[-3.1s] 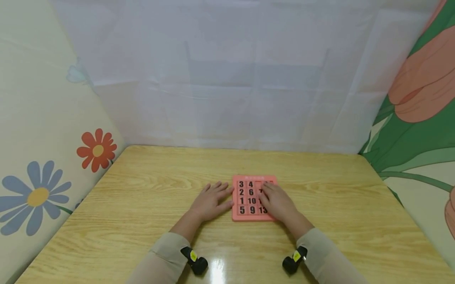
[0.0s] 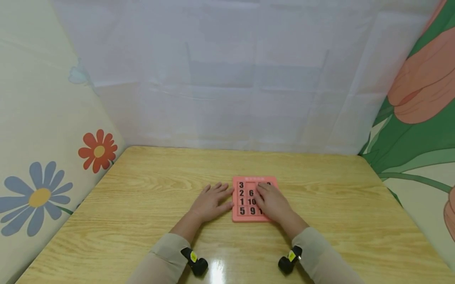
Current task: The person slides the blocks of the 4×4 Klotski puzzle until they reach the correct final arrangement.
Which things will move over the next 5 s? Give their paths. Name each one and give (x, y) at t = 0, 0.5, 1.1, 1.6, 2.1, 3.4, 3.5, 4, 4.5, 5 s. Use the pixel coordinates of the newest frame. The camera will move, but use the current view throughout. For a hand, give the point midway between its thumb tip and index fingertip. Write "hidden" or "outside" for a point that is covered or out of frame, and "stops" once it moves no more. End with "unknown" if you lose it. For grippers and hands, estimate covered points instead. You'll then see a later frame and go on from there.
pink number 3 tile: (241, 185) (241, 185) (241, 185) (241, 185) (246, 185) (251, 185) stops
right hand: (240, 189) (241, 189) (227, 189) (225, 190) (228, 190) (233, 191) (231, 193) (228, 199) (227, 196) (226, 192)

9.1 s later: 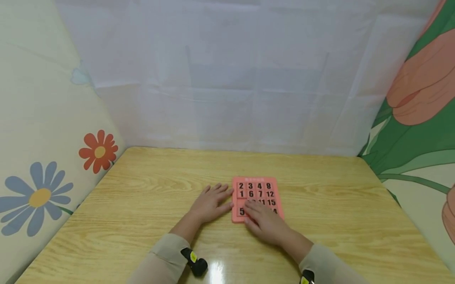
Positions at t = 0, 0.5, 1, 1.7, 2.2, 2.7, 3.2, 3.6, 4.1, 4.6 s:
pink number 5 tile: (242, 211) (242, 212) (242, 210) (242, 206) stops
pink number 9 tile: hidden hidden hidden hidden hidden (252, 211) (251, 211) (246, 212) (244, 212) (242, 212)

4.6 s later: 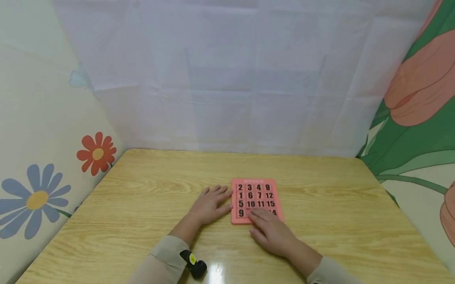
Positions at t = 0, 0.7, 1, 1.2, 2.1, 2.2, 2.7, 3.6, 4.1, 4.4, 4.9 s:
pink number 14 tile: (272, 213) (272, 213) (272, 213) (272, 213) (272, 213) (272, 213) (272, 213) (264, 214) stops
pink number 13 tile: hidden (262, 213) (259, 214) (256, 213) (252, 213) stops
right hand: (234, 220) (242, 221) (239, 221) (236, 221) (234, 220) (239, 219) (255, 220) (248, 221) (246, 221) (247, 217) (250, 208)

